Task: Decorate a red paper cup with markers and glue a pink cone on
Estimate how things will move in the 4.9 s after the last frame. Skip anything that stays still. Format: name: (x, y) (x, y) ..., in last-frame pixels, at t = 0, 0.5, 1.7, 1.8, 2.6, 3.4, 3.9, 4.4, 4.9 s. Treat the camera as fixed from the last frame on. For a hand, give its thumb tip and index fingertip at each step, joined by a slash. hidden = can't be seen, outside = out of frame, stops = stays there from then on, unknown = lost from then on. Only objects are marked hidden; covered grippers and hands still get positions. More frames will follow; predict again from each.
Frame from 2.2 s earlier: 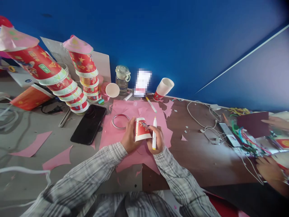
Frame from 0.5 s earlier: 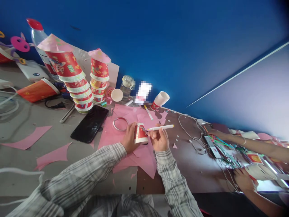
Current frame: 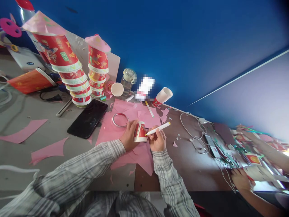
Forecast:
white marker with yellow end: (158, 129) (159, 131) (152, 110) (151, 110) (156, 111) (151, 112) (150, 110) (144, 108) (144, 108)
right hand: (158, 129)/(153, 130) (159, 130)/(153, 133) (150, 113)/(151, 106) (150, 113)/(150, 107) (153, 109)/(152, 106) (151, 111)/(149, 109) (149, 111)/(148, 107) (151, 111)/(152, 106) (145, 115)/(145, 109)

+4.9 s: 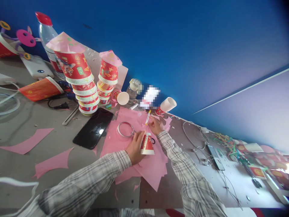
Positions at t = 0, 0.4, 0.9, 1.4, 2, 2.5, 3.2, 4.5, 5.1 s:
white marker with green end: hidden hidden hidden (179, 142) (170, 153) (171, 156) stops
right hand: (149, 123)/(149, 118) (150, 121)/(151, 117) (156, 123)/(155, 118) (182, 144)/(180, 140) (164, 152)/(164, 150) (164, 155)/(160, 154) (161, 155)/(158, 154) stops

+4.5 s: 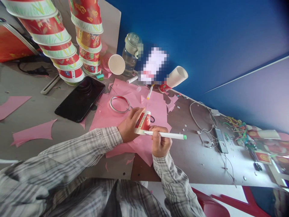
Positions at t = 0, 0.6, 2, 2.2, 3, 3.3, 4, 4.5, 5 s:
white marker with green end: (166, 135) (167, 135) (168, 134) (170, 132) (169, 133) (171, 133) (169, 132) (170, 132) (167, 133)
right hand: (156, 132)/(152, 131) (156, 132)/(154, 132) (159, 132)/(155, 133) (161, 130)/(157, 131) (160, 131)/(156, 133) (163, 130)/(159, 132) (160, 130)/(157, 132) (161, 129)/(157, 131) (160, 128)/(161, 122)

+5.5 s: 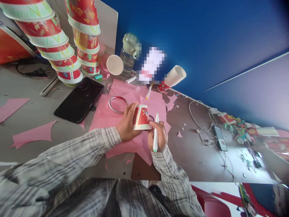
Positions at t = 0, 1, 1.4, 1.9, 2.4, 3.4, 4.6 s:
white marker with green end: (156, 133) (165, 130) (164, 128) (163, 128) (165, 127) stops
left hand: (146, 128)/(138, 103) (145, 127)/(141, 107) (146, 128)/(143, 108) stops
right hand: (153, 130)/(150, 123) (163, 129)/(153, 127) (158, 128)/(151, 129) (156, 128)/(150, 128) (162, 126)/(154, 126) (158, 127)/(154, 125) (161, 126)/(155, 125)

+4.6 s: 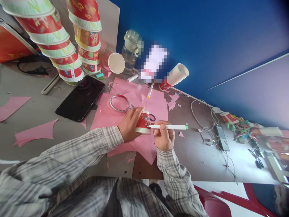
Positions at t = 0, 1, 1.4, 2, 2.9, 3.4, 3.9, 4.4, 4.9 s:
right hand: (163, 125)/(157, 124) (158, 129)/(154, 126) (160, 129)/(154, 130) (160, 128)/(155, 126) (158, 131)/(153, 127) (160, 131)/(154, 130) (159, 130)/(154, 127) (158, 128)/(153, 125) (161, 126)/(155, 126)

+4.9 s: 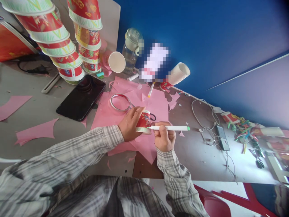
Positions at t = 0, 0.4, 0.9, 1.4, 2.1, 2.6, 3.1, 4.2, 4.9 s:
right hand: (161, 126)/(156, 126) (163, 125)/(157, 124) (163, 126)/(157, 125) (161, 129)/(154, 128) (162, 126)/(155, 126) (163, 125)/(157, 123) (160, 125)/(155, 123) (159, 123)/(156, 120) (156, 126)/(153, 123)

